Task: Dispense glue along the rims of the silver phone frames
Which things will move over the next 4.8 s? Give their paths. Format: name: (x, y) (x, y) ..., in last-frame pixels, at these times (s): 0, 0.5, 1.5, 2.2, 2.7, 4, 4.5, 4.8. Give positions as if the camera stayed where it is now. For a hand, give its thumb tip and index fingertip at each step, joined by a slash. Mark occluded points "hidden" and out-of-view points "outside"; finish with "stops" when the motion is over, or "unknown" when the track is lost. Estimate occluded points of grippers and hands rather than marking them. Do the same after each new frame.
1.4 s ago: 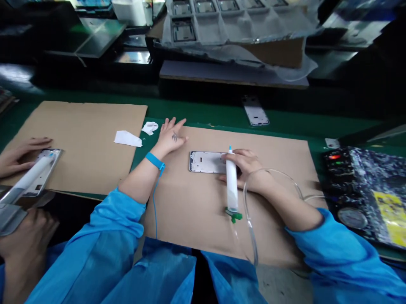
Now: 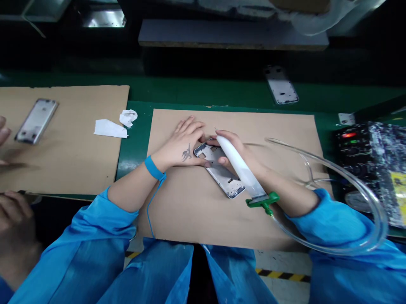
white glue syringe with green clip: (242, 169) (277, 147) (258, 157) (260, 157) (261, 156) (267, 154) (270, 152) (270, 152)
silver phone frame: (219, 171) (207, 175) stops
right hand: (215, 166)/(214, 132) (221, 148)/(222, 141) (209, 156)/(215, 145) (208, 156)/(215, 146) (209, 157)/(215, 148) (212, 156)/(218, 147) stops

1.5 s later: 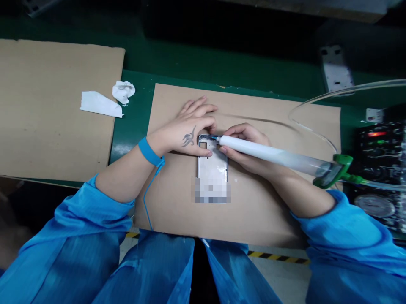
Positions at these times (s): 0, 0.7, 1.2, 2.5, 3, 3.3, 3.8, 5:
white glue syringe with green clip: (277, 156) (280, 157) (281, 156) (289, 154) (294, 152) stops

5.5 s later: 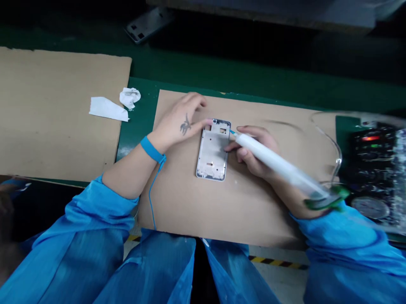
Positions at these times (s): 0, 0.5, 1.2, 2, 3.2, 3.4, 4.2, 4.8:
white glue syringe with green clip: (279, 165) (217, 112) (164, 67) (266, 96) hidden hidden (269, 154) (269, 153)
silver phone frame: (213, 150) (405, 64) stops
silver phone frame: (150, 25) (150, 25) (139, 38) (221, 75) (207, 170) (206, 160) (211, 169) (211, 169)
left hand: (210, 125)/(206, 111) (187, 109)/(194, 101) (203, 127)/(201, 106) (202, 130)/(197, 107) (210, 159)/(211, 136) (210, 152)/(206, 132) (215, 163)/(205, 139) (213, 162)/(205, 140)

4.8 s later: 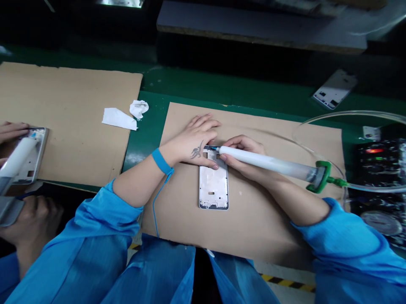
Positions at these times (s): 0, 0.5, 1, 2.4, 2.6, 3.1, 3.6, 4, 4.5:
white glue syringe with green clip: (270, 164) (272, 163) (274, 162) (275, 161) (271, 161) (271, 160) (272, 161) (278, 162) (284, 162)

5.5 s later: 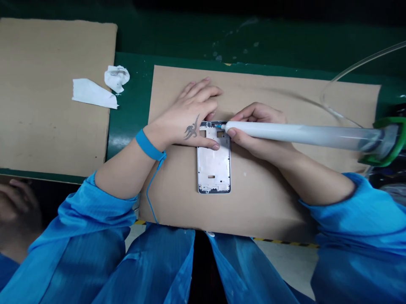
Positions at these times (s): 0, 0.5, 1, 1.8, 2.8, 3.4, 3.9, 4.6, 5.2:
white glue syringe with green clip: (304, 134) (298, 134) (294, 136) (294, 133) (255, 169) (265, 114) (237, 153) (244, 157) (109, 48)
silver phone frame: (214, 158) (214, 158) (214, 158) (214, 158) (202, 155) (253, 75) (366, 1) stops
left hand: (222, 155)/(211, 127) (221, 154)/(210, 126) (221, 154)/(209, 126) (220, 152)/(206, 125) (187, 104)/(184, 89) (174, 181)/(155, 153) (191, 190)/(164, 142) (186, 190)/(179, 158) (187, 200)/(186, 168)
right hand: (220, 132)/(232, 124) (219, 133)/(229, 125) (217, 135)/(226, 127) (219, 132)/(228, 126) (216, 154)/(210, 137) (243, 100)/(235, 76) (216, 143)/(204, 126) (211, 148)/(206, 127) (79, 49)/(70, 21)

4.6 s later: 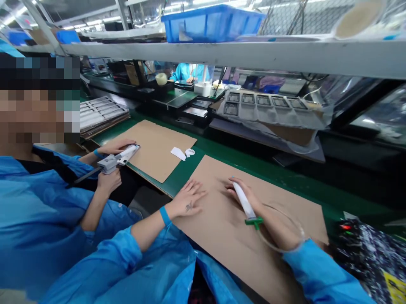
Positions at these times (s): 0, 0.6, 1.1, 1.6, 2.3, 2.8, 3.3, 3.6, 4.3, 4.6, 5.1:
white glue syringe with green clip: (244, 201) (198, 141) (190, 129) (193, 131) (194, 135) (232, 170) (246, 180) (245, 179) (237, 185) (237, 184) (248, 188)
silver phone frame: hidden hidden (187, 124) (191, 128) (192, 133) (227, 166) (234, 193) (230, 193) (228, 197) (227, 198) (231, 201)
left hand: (204, 212)/(207, 190) (202, 217)/(208, 198) (205, 222)/(209, 197) (204, 214)/(207, 192) (203, 225)/(207, 191) (203, 207)/(209, 192) (203, 211)/(207, 197) (200, 211)/(210, 188) (222, 179)/(220, 172) (229, 174)/(226, 168) (234, 183)/(236, 177)
right hand: (226, 186)/(226, 179) (189, 139)/(191, 133) (185, 127)/(188, 122) (188, 131)/(195, 123) (189, 135)/(195, 126) (223, 166)/(234, 157) (236, 180)/(242, 170) (236, 173)/(241, 164) (227, 178)/(230, 166) (227, 175)/(230, 164) (232, 177)/(239, 169)

